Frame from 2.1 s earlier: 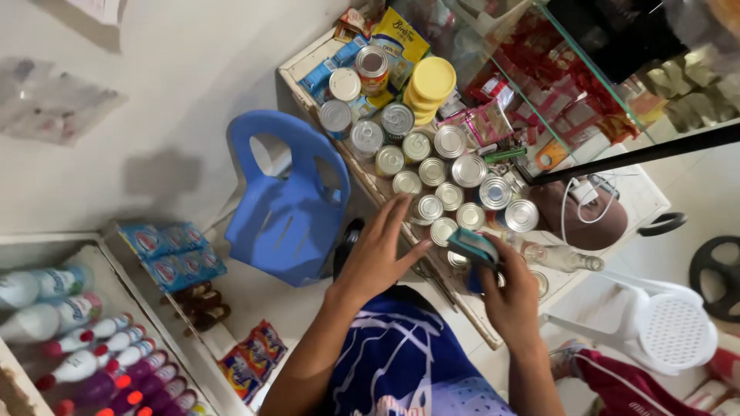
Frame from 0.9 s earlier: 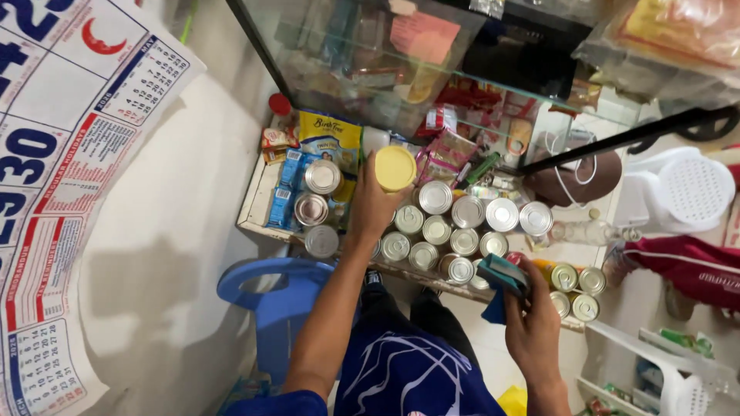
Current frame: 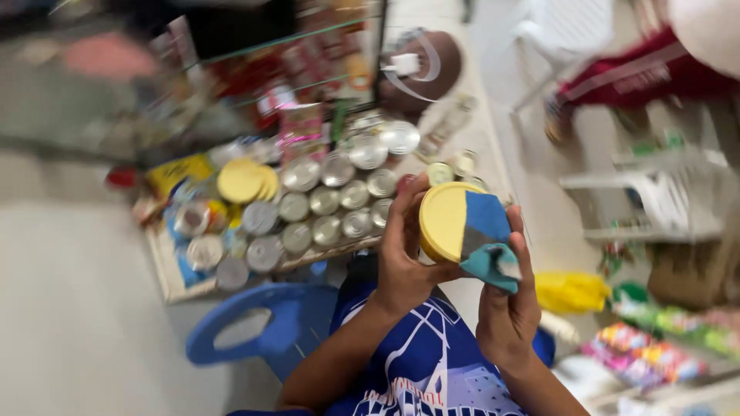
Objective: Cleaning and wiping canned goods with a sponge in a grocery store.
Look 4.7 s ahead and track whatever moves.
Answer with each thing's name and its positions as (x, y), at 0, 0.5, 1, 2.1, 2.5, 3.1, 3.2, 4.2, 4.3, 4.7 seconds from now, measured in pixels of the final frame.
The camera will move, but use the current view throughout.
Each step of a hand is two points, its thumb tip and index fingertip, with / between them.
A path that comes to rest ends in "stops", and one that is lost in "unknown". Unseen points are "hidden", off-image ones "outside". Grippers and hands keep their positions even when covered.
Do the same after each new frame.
yellow margarine tub: (451, 222) outside outside outside outside hidden hidden hidden hidden hidden
blue and teal cleaning cloth: (489, 240) outside outside outside outside outside outside outside outside outside
left hand: (474, 273)/(425, 179) outside outside outside outside outside outside outside outside outside
right hand: (489, 281)/(511, 236) outside outside outside outside outside outside outside outside outside

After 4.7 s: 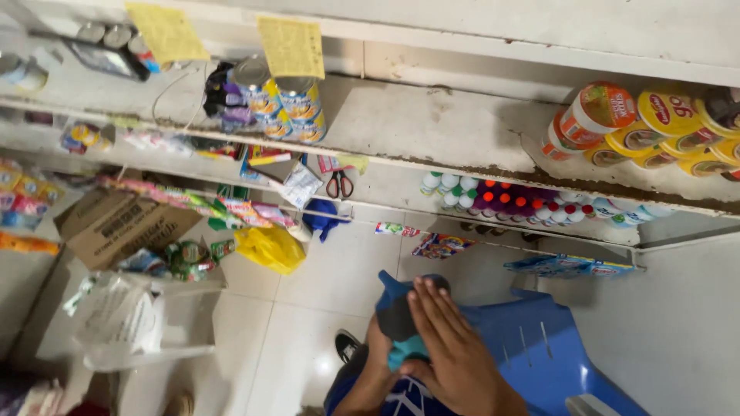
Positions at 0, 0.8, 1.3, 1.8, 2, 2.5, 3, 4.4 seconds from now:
blue and teal cleaning cloth: (401, 317) (225, 398) outside outside outside outside outside outside
left hand: (369, 304)/(382, 301) (297, 379)/(310, 365) (266, 412)/(279, 392) outside/(298, 404) outside/(311, 408) outside/(331, 404) outside outside
right hand: (401, 369)/(411, 293) outside/(233, 365) outside/(180, 402) outside outside outside outside outside

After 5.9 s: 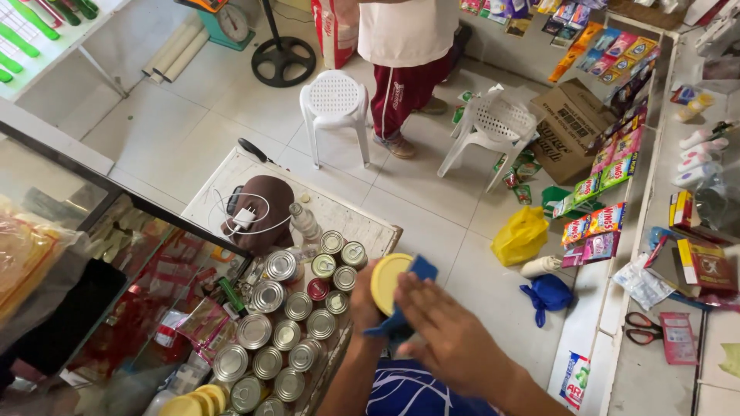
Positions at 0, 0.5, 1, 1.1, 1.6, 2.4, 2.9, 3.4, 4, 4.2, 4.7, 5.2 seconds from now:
yellow margarine tub: (393, 284) (387, 272) (388, 280) (391, 278) (406, 272) (414, 273) (420, 274) (415, 278) (413, 280) (415, 281) (427, 278) (426, 282)
blue and teal cleaning cloth: (409, 300) (394, 292) (394, 297) (387, 295) (396, 307) (391, 302) (396, 307) (419, 297) (424, 293) (424, 293) (436, 294) (420, 299)
left hand: (367, 268)/(387, 259) (369, 261)/(387, 259) (374, 270)/(397, 270) (397, 277)/(403, 255) (380, 258)/(397, 253) (405, 269)/(412, 279) (413, 279)/(408, 265) (444, 287)/(429, 261) (409, 254)/(424, 275) (413, 256)/(433, 276) (407, 278)/(441, 274) (396, 268)/(437, 269)
right hand: (398, 347)/(397, 289) (399, 340)/(405, 269) (394, 332)/(400, 270) (379, 337)/(393, 260) (387, 363)/(395, 287) (380, 343)/(402, 267) (384, 363)/(397, 292) (409, 335)/(427, 274) (410, 332)/(421, 282) (414, 328)/(429, 276) (425, 323)/(444, 272) (412, 338)/(428, 286)

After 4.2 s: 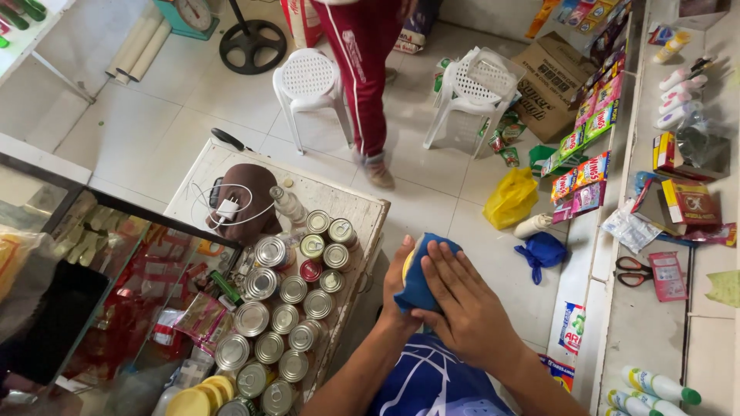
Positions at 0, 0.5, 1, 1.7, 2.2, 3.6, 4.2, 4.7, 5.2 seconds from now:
yellow margarine tub: (410, 266) (423, 260) (421, 265) (434, 263) (436, 267) (680, 385) (650, 403) outside outside
blue and teal cleaning cloth: (421, 277) (433, 277) (418, 284) (413, 282) (414, 293) (711, 405) outside outside outside
left hand: (406, 241)/(428, 258) (402, 263)/(436, 254) (390, 255)/(431, 251) (400, 260)/(441, 269) (402, 251)/(435, 263) (690, 355)/(706, 396) (667, 378)/(660, 412) outside outside
right hand: (414, 313)/(424, 259) (425, 307)/(439, 254) (413, 324)/(424, 270) (409, 322)/(419, 269) (419, 337)/(432, 277) outside outside outside outside

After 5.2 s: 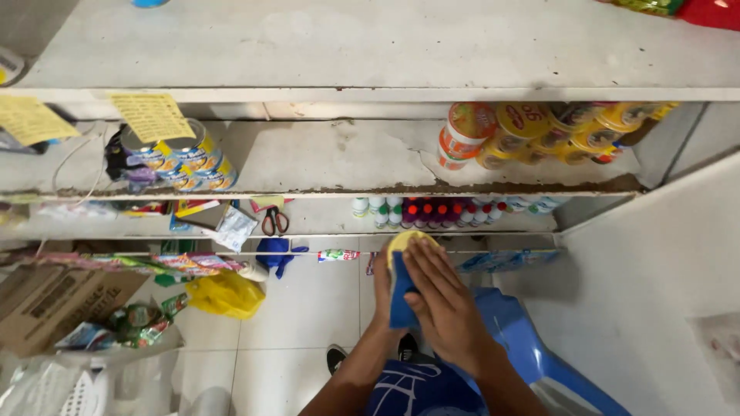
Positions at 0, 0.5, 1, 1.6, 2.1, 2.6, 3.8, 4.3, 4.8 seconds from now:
yellow margarine tub: (406, 248) hidden hidden hidden hidden hidden hidden (219, 353) (227, 363)
blue and teal cleaning cloth: (402, 295) (422, 324) (322, 345) (236, 352) (222, 387) outside (190, 404) (219, 376) (265, 380)
left hand: (420, 270)/(396, 238) (414, 285)/(392, 246) (312, 332)/(323, 254) (262, 328)/(291, 299) (282, 334)/(297, 350) (280, 346)/(310, 339) (225, 347)/(269, 315) (194, 365)/(237, 332) (227, 410)/(211, 350)
right hand: (402, 297)/(403, 255) (417, 291)/(415, 245) (311, 356)/(313, 273) (211, 411)/(211, 307) outside/(220, 321) outside/(194, 342) outside/(202, 366) (230, 415)/(219, 377) outside/(282, 376)

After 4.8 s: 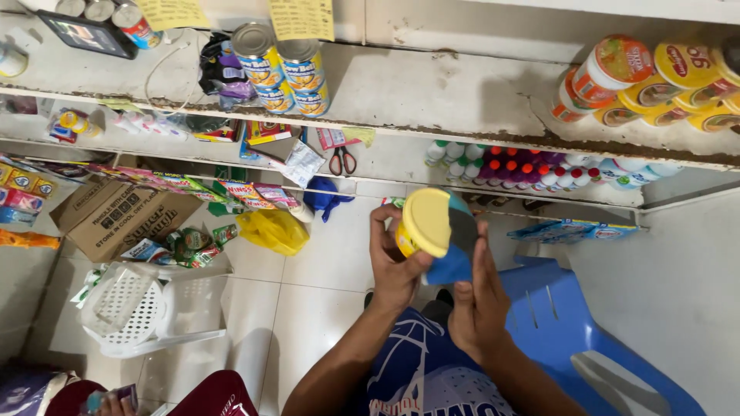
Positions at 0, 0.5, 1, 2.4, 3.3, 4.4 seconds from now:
yellow margarine tub: (423, 224) (513, 208) (581, 193) (442, 197) (364, 214) (408, 223)
blue and teal cleaning cloth: (457, 243) (537, 230) (599, 213) (466, 249) (411, 220) (438, 200)
left hand: (432, 259)/(399, 216) (518, 219)/(498, 177) (575, 206)/(539, 168) (461, 222)/(413, 169) (361, 227)/(343, 190) (420, 262)/(381, 191)
right hand: (460, 280)/(477, 238) (522, 266)/(550, 239) (618, 230)/(620, 194) (458, 258)/(465, 232) (388, 283)/(403, 246) (440, 248)/(450, 221)

